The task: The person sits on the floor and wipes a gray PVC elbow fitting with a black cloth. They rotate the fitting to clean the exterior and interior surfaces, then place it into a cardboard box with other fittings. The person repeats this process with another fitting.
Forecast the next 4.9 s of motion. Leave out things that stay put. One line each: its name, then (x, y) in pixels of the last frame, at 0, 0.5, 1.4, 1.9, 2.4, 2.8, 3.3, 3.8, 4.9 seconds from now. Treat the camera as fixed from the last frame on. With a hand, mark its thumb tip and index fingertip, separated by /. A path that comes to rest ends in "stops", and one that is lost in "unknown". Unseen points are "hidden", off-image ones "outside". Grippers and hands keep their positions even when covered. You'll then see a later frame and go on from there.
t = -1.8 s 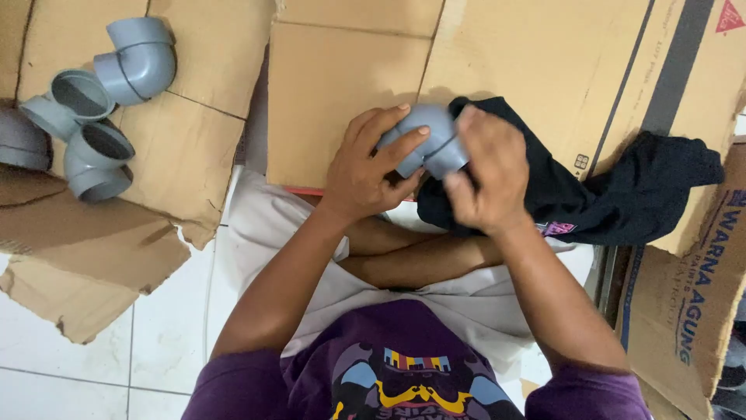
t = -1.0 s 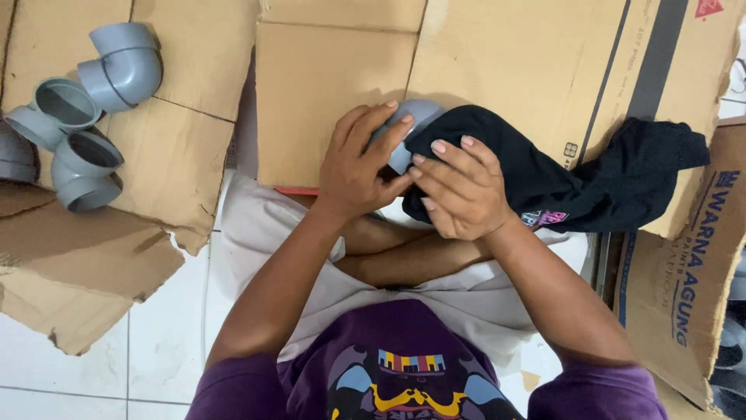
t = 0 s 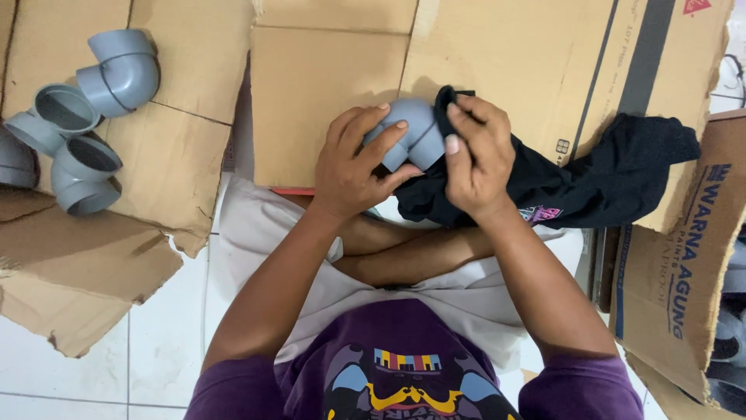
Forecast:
gray PVC elbow fitting: (409, 129) (406, 130) (404, 127) (389, 136) (388, 139) (397, 133) (394, 130) (410, 153) (409, 129)
left hand: (421, 166)/(406, 122) (412, 167)/(405, 125) (405, 168)/(405, 129) (402, 168)/(395, 120) (412, 162)/(390, 122) (417, 175)/(394, 112) (423, 187)/(395, 119) (423, 199)/(403, 135) (416, 173)/(392, 106)
right hand: (456, 140)/(449, 108) (446, 142)/(441, 113) (427, 159)/(425, 141) (405, 194)/(392, 182) (410, 154)/(417, 115) (414, 166)/(423, 124) (407, 170)/(402, 147) (453, 135)/(433, 141) (434, 154)/(432, 147)

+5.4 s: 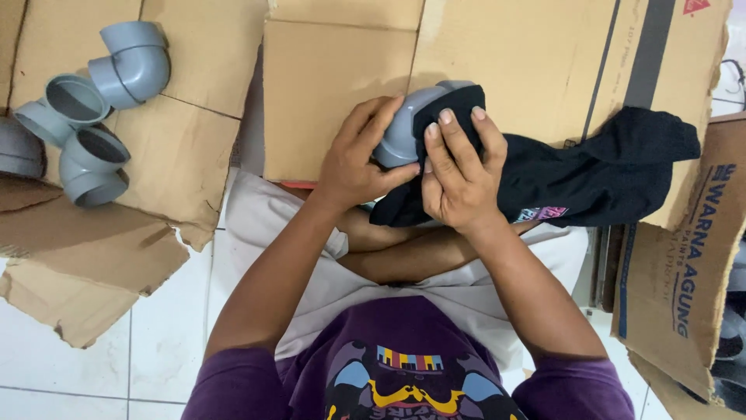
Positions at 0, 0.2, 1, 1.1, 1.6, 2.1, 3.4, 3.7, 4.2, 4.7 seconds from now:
gray PVC elbow fitting: (415, 117) (425, 106) (413, 118) (414, 122) (423, 110) (399, 124) (403, 151) (425, 149) (409, 150) (420, 145)
left hand: (422, 161)/(400, 96) (419, 158)/(389, 84) (418, 162)/(398, 91) (422, 161)/(403, 93) (414, 156)/(388, 94) (413, 162)/(390, 94) (409, 179)/(413, 120) (414, 167)/(416, 118) (419, 178)/(416, 122) (416, 182)/(422, 132)
right hand: (428, 151)/(429, 121) (437, 175)/(426, 146) (436, 150)/(417, 137) (441, 137)/(435, 108) (437, 155)/(427, 129) (424, 152)/(410, 132) (413, 180)/(421, 133) (439, 185)/(461, 135) (412, 182)/(414, 153) (411, 184)/(425, 148)

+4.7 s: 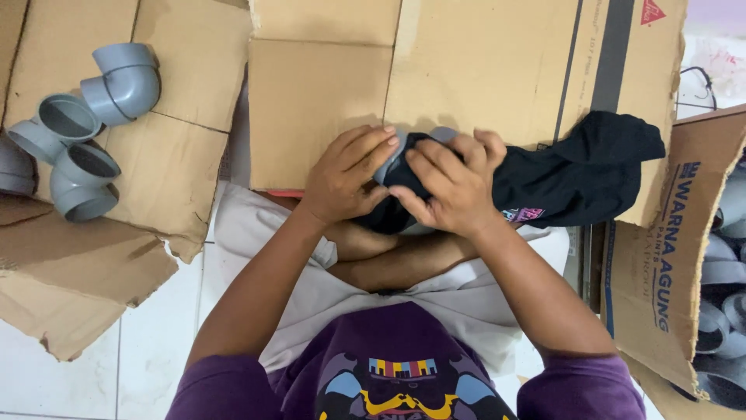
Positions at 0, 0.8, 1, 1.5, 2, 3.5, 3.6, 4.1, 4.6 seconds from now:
gray PVC elbow fitting: (400, 152) (425, 156) (425, 147) (428, 157) (403, 161) (411, 145) (401, 136) (421, 155) (413, 157)
black cloth with printed logo: (530, 181) (550, 181) (529, 178) (533, 177) (536, 175) (565, 180) (550, 174) stops
left hand: (397, 188)/(400, 140) (407, 191)/(398, 150) (403, 209)/(402, 159) (407, 190)/(417, 169) (412, 185)/(394, 115) (425, 151)/(390, 83) (426, 157)/(373, 99) (415, 187)/(427, 123) (414, 188)/(422, 126)
right hand: (392, 189)/(404, 155) (471, 169)/(483, 168) (392, 207)/(398, 172) (434, 199)/(423, 191) (437, 166)/(432, 146) (481, 144)/(492, 129) (439, 168)/(444, 140) (489, 136)/(486, 120) (451, 152)/(448, 128)

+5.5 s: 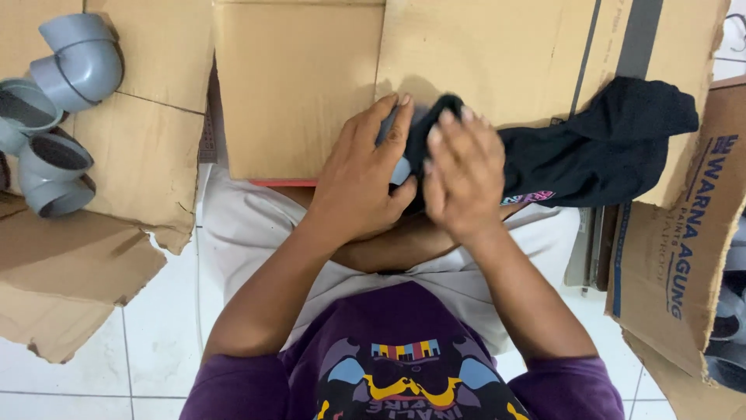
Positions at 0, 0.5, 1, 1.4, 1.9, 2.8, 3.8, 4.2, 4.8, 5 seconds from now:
gray PVC elbow fitting: (399, 140) (411, 141) (401, 136) (398, 131) (410, 126) (425, 135) (420, 119) (424, 130) (423, 121) (431, 108)
black cloth with printed logo: (551, 157) (559, 157) (562, 156) (561, 159) (569, 163) (543, 160) (566, 167) (565, 162) (572, 155) (574, 154)
left hand: (410, 174)/(410, 102) (416, 171)/(407, 98) (412, 174)/(406, 93) (412, 173)/(401, 90) (425, 153)/(404, 87) (422, 153)/(415, 96) (438, 174)/(429, 108) (435, 187)/(432, 127) (431, 178)/(428, 134) (434, 189)/(410, 124)
right hand: (432, 165)/(432, 134) (451, 93)/(472, 131) (437, 141)/(436, 118) (421, 157)/(436, 117) (419, 155)/(442, 109) (557, 84)/(563, 84) (416, 186)/(418, 168) (414, 187)/(452, 124) (417, 177)/(451, 124) (436, 168)/(430, 153)

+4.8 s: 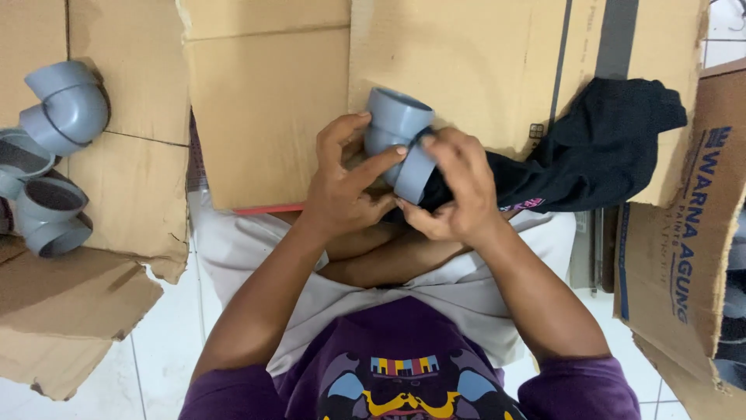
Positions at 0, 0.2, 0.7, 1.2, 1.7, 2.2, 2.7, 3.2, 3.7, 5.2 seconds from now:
gray PVC elbow fitting: (399, 140) (403, 128) (405, 150) (396, 172) (400, 141) (411, 145) (394, 143) (394, 143) (400, 149) (400, 155)
black cloth with printed logo: (550, 166) (551, 165) (552, 170) (551, 171) (554, 171) (555, 172) (551, 177) stops
left hand: (414, 195)/(404, 153) (415, 208)/(383, 147) (400, 180)/(363, 115) (403, 197)/(393, 138) (389, 164)/(374, 140) (399, 213)/(408, 185) (419, 222)/(399, 164) (424, 227)/(402, 161) (427, 224)/(403, 158) (428, 204)/(395, 130)
right hand: (398, 196)/(425, 142) (415, 187)/(406, 172) (408, 194)/(439, 135) (414, 224)/(410, 206) (495, 152)/(481, 134) (452, 167)/(440, 153) (412, 218)/(404, 201) (403, 242)/(396, 206) (404, 249)/(403, 197) (396, 184)/(417, 123)

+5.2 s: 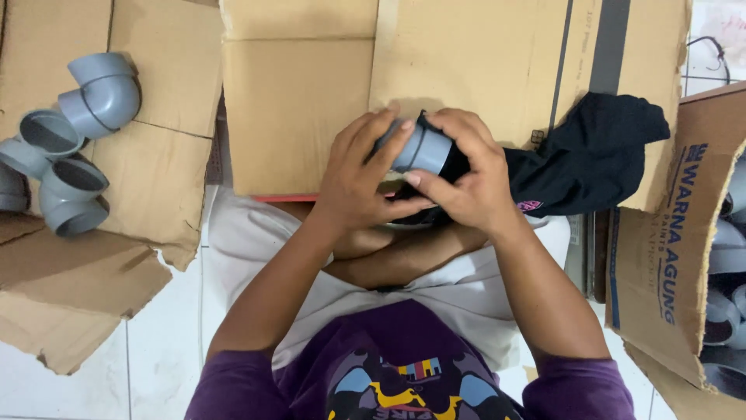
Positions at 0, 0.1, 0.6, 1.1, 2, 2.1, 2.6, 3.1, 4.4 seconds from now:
gray PVC elbow fitting: (414, 147) (409, 147) (409, 148) (397, 145) (402, 147) (394, 145) (403, 139) (388, 132) (403, 135)
left hand: (437, 194)/(412, 123) (430, 185)/(403, 121) (426, 168)/(408, 119) (425, 180)/(401, 114) (421, 183)/(396, 112) (421, 189)/(398, 114) (424, 170)/(402, 104) (397, 164)/(389, 118) (395, 165)/(374, 121)
right hand: (409, 174)/(431, 119) (405, 173)/(424, 122) (406, 162)/(419, 118) (391, 208)/(398, 153) (405, 179)/(416, 121) (385, 217)/(392, 161) (415, 157)/(420, 119) (399, 180)/(394, 164) (469, 102)/(455, 98)

